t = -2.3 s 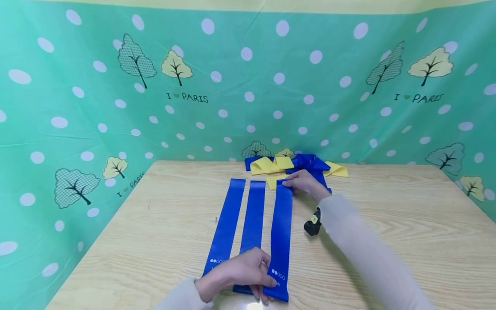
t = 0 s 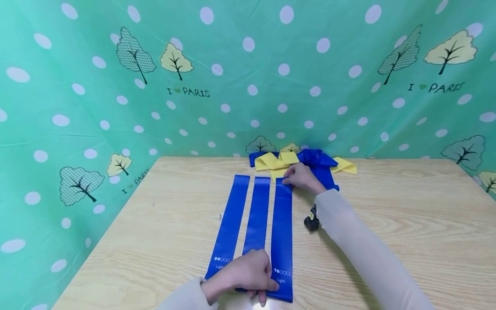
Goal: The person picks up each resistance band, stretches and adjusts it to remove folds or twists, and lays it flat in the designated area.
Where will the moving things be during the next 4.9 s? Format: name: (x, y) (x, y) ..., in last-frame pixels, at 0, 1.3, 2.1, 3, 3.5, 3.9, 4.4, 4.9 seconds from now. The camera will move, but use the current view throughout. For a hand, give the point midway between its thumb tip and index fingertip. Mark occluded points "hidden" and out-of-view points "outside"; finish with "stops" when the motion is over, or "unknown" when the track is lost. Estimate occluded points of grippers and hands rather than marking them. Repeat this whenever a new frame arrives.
yellow resistance band: (277, 174) (277, 174) (277, 174) (298, 159) (310, 151) (317, 156) (321, 152) (322, 150)
left hand: (271, 296) (267, 208) (267, 174) (290, 157) (300, 149) (308, 148) (312, 150) (312, 146)
right hand: (282, 181) (292, 178) (294, 180) (297, 162) (308, 147) (314, 136) (320, 124) (326, 121)

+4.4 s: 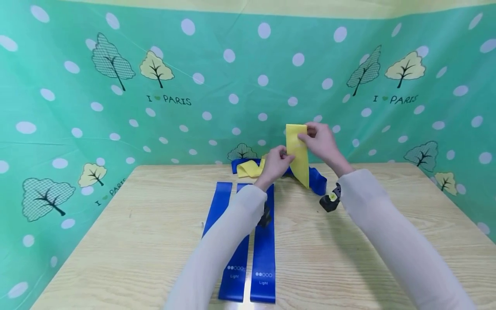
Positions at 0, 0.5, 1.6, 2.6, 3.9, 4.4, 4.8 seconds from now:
yellow resistance band: (299, 157) (300, 154) (290, 185) (298, 201) (301, 222) (295, 231) (287, 240)
left hand: (291, 155) (291, 151) (290, 184) (297, 214) (304, 260) (303, 283) (298, 298)
right hand: (297, 131) (303, 128) (293, 190) (297, 178) (298, 172) (288, 178) (280, 186)

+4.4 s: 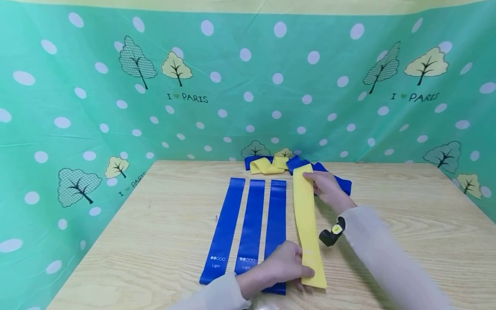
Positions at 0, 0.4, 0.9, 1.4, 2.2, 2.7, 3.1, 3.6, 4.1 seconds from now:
yellow resistance band: (307, 226) (298, 234) (305, 233) (305, 236) stops
left hand: (314, 277) (308, 291) (309, 289) (306, 297) (299, 302) (298, 298) (303, 278) (305, 242) (301, 214)
right hand: (300, 175) (292, 184) (304, 180) (301, 181) (301, 181) (307, 176) (320, 175) (321, 176) (322, 168)

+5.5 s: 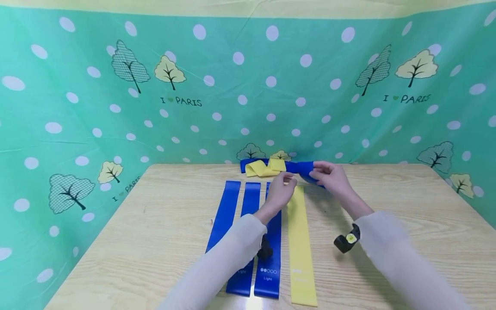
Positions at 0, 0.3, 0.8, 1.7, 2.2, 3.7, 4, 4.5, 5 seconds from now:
blue resistance band: (312, 172) (320, 180) (310, 186) (306, 194) (305, 193) (310, 190) (306, 193) (297, 185) (292, 181)
left hand: (293, 177) (291, 182) (287, 192) (288, 197) (288, 198) (292, 174) (289, 161) (281, 155) (277, 137)
right hand: (310, 169) (300, 191) (305, 202) (313, 191) (314, 191) (300, 160) (288, 164) (290, 154) (286, 162)

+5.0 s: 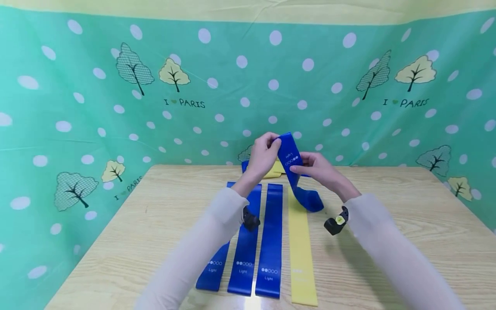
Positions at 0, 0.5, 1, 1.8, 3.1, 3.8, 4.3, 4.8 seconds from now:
blue resistance band: (295, 182) (290, 187) (280, 162) (294, 183) (312, 191) (317, 201) (324, 210) (326, 218)
left hand: (280, 139) (276, 146) (271, 149) (285, 184) (306, 216) (316, 237) (328, 257) (331, 273)
right hand: (288, 163) (295, 166) (284, 175) (301, 167) (314, 160) (314, 164) (319, 165) (320, 165)

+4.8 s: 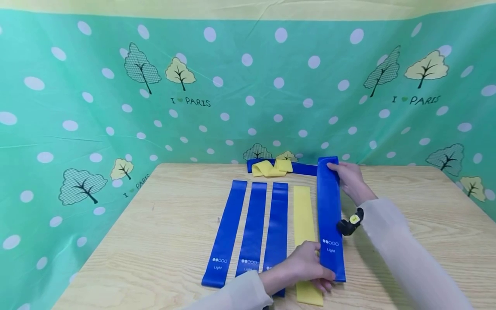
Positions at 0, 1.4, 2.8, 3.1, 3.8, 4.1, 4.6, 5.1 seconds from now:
blue resistance band: (330, 217) (330, 237) stops
blue resistance band: (297, 169) (297, 169) (297, 169) (297, 169) (297, 166) (298, 162) (313, 169) (303, 169)
yellow resistance band: (273, 169) (273, 169) (273, 169) (273, 169) (273, 169) (275, 169) (289, 174) (298, 177)
left hand: (334, 272) (342, 300) (333, 304) (331, 303) (310, 249) (302, 224) (299, 196) (299, 171)
right hand: (326, 164) (326, 183) (325, 180) unknown

